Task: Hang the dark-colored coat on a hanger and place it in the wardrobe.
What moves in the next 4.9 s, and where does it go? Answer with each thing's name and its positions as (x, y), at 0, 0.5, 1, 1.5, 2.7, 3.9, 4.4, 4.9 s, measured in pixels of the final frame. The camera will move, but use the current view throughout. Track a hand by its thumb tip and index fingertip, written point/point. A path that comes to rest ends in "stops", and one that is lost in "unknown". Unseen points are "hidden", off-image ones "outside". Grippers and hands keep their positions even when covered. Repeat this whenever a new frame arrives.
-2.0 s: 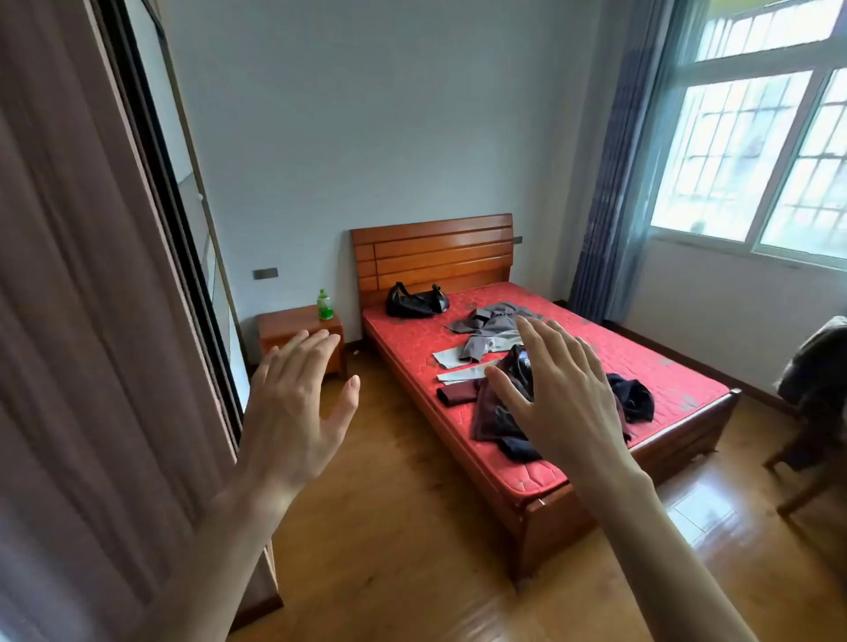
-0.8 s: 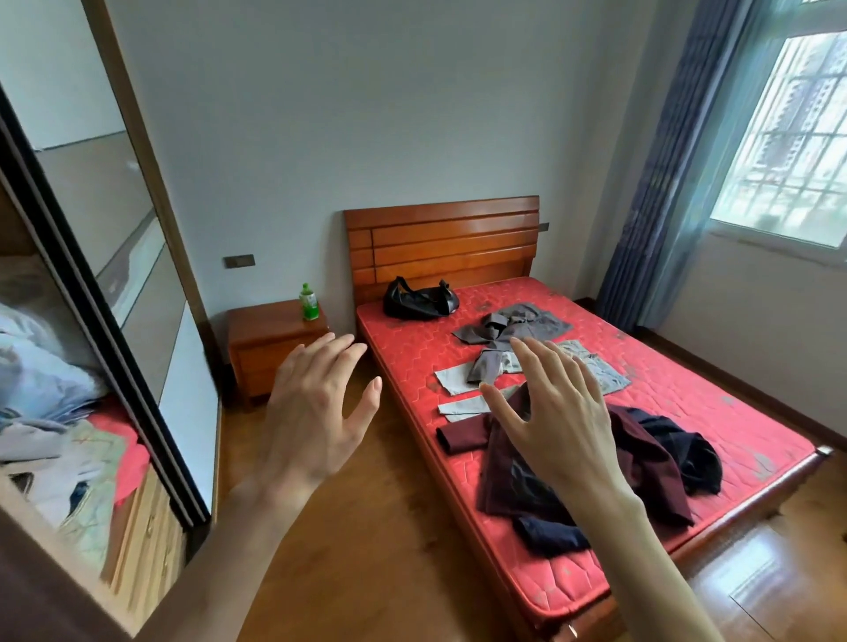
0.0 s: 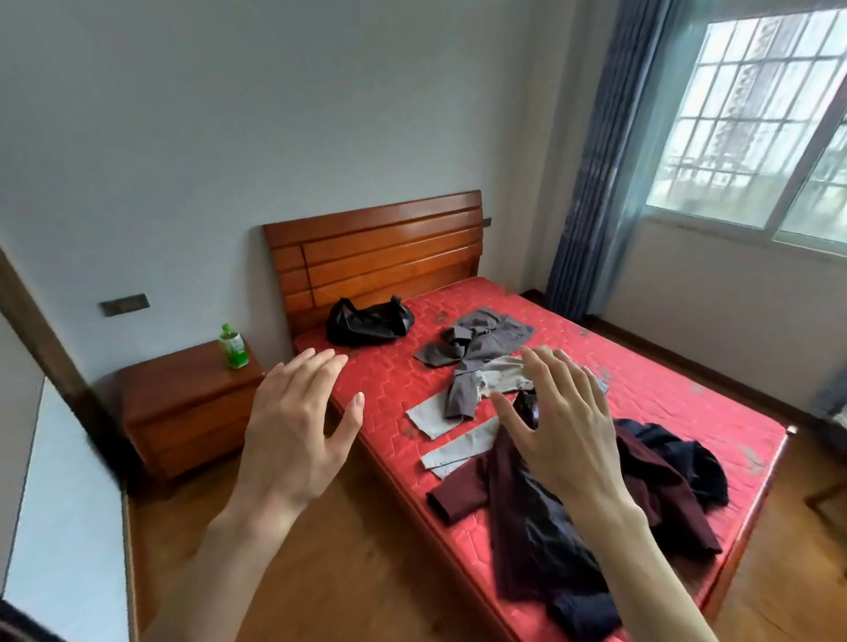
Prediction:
maroon zip-up coat: (549, 519) (549, 519) (549, 519) (549, 519) (549, 519) (567, 499) (568, 492) (569, 457)
left hand: (359, 393)/(341, 359) (420, 333)/(409, 311) (469, 278)/(462, 265) (506, 275)/(501, 267) (535, 313)/(537, 309) (529, 401)/(519, 396) (531, 402)/(528, 402) (535, 380)/(540, 375)
right hand: (498, 392)/(528, 352) (520, 341)/(551, 314) (546, 295)/(573, 277) (573, 290)/(601, 277) (571, 330)/(587, 323) (565, 431)/(569, 422) (570, 408)/(573, 413) (614, 364)/(610, 373)

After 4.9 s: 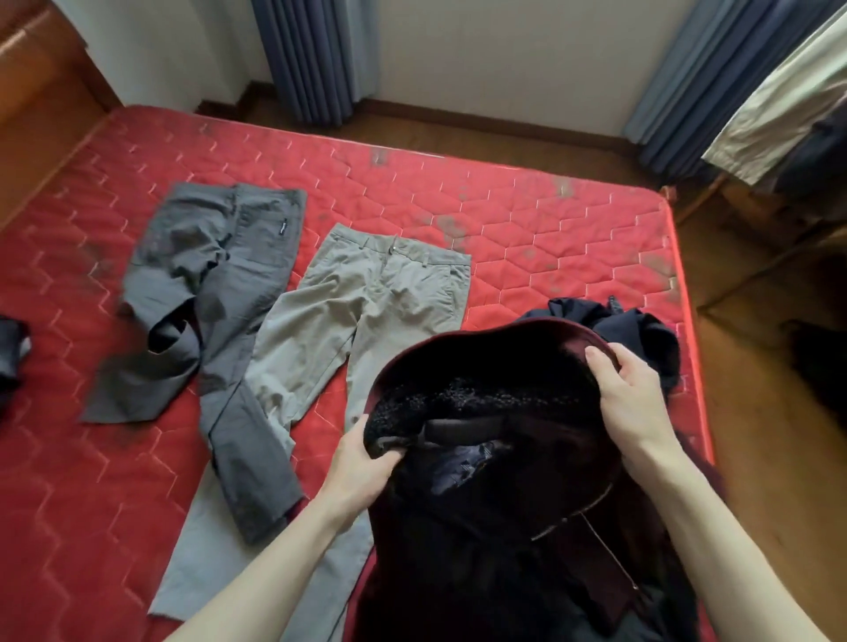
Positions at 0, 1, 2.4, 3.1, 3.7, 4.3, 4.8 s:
maroon zip-up coat: (516, 503) outside outside outside hidden hidden hidden
left hand: (401, 449)/(405, 424) (477, 401)/(570, 205) unknown

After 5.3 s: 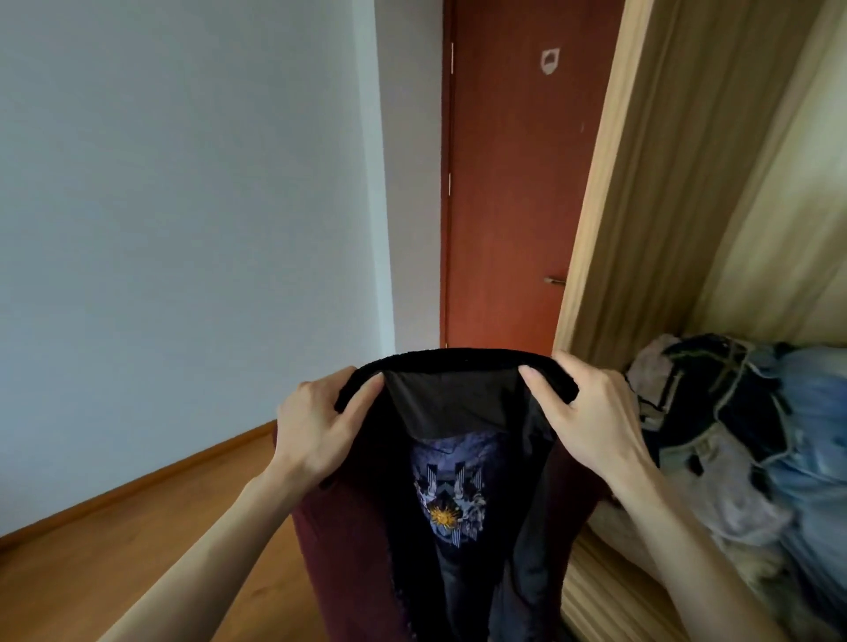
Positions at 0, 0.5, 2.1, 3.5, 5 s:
maroon zip-up coat: (443, 503) (510, 410) (770, 210) (736, 122) (651, 284)
left hand: (375, 375)/(344, 408) (481, 309)/(461, 335) (762, 85)/(714, 138) (815, 14)/(757, 61) (717, 141)/(702, 164)
right hand: (528, 364)/(554, 378) (615, 333)/(622, 358) outside outside outside

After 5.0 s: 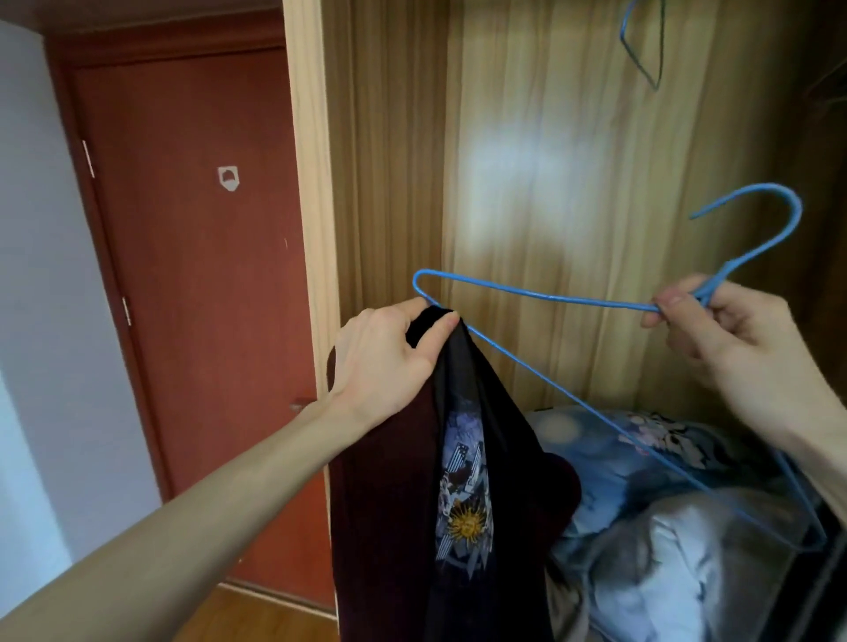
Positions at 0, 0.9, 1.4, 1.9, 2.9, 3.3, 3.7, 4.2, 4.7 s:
maroon zip-up coat: (443, 496) outside outside outside outside outside outside outside outside
blue wire hanger: (648, 351) outside outside outside outside (103, 588) (86, 596) (125, 641) (356, 576)
left hand: (453, 309)/(440, 326) (415, 447)/(349, 466) (336, 522)/(301, 526) (255, 542)/(238, 529) (140, 591)/(67, 634) (136, 472)/(71, 525) (136, 485)/(83, 524) (187, 532)/(157, 546) (284, 543)/(258, 502)
right hand: (669, 291)/(649, 322) (453, 491)/(459, 553) (375, 516)/(355, 571) (340, 624)/(333, 581) (435, 579)/(448, 534) (470, 533)/(459, 478) (352, 588)/(357, 533) outside/(396, 543) (533, 599)/(548, 584)

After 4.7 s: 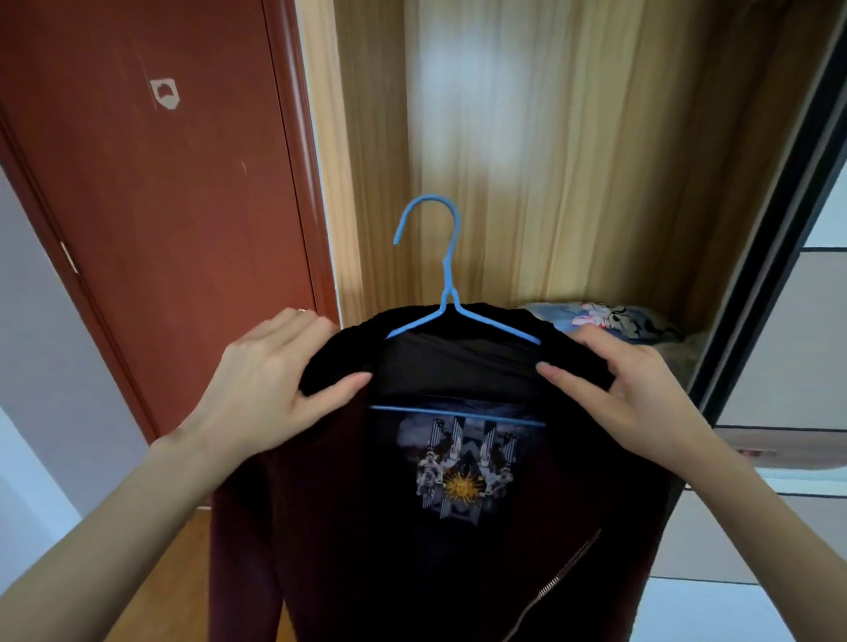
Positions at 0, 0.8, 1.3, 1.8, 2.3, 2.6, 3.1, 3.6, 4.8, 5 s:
maroon zip-up coat: (443, 490) (542, 470) (534, 452) (549, 405) (556, 316) (553, 236) (551, 142) (550, 64) (537, 61) (522, 76)
blue wire hanger: (453, 331) (567, 319) (575, 304) (580, 260) (593, 162) (576, 63) outside outside outside outside
left hand: (361, 368)/(326, 353) (532, 305)/(508, 327) (542, 291)/(524, 297) (534, 255)/(482, 277) (541, 163)/(497, 180) (521, 72)/(480, 91) outside outside outside outside
right hand: (544, 369)/(551, 362) (610, 329)/(616, 316) (615, 343)/(605, 309) (639, 275)/(636, 276) (656, 177)/(655, 170) (663, 34)/(671, 70) outside outside outside outside

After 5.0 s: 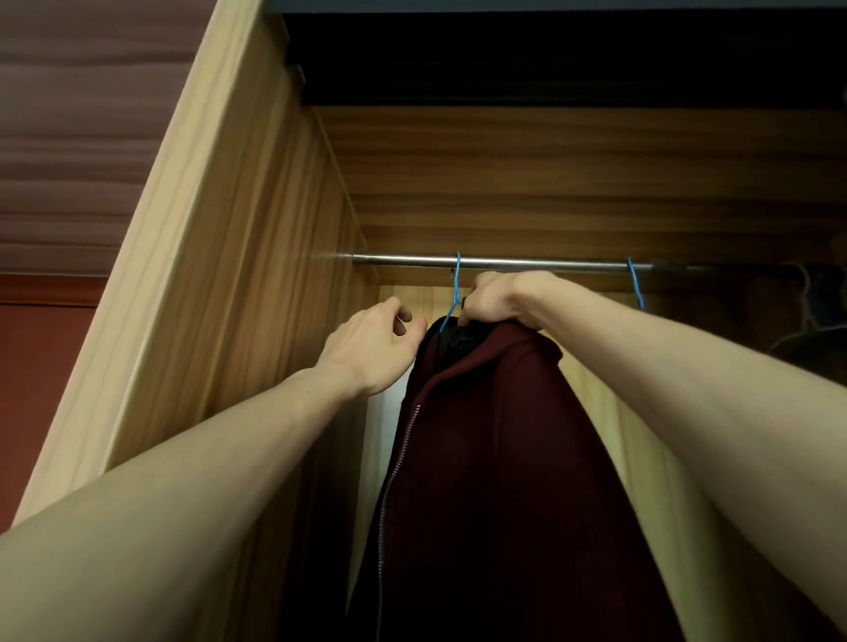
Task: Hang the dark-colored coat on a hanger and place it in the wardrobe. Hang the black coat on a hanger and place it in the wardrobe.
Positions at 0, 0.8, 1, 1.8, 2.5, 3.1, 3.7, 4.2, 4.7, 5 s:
maroon zip-up coat: (503, 490) (497, 622) (497, 622) (497, 622) (497, 622) hidden hidden hidden hidden hidden
left hand: (425, 316)/(411, 318) (410, 360)/(388, 341) (406, 433)/(388, 399) unknown
right hand: (461, 316)/(475, 305) (471, 382)/(495, 324) (507, 476)/(539, 384) unknown

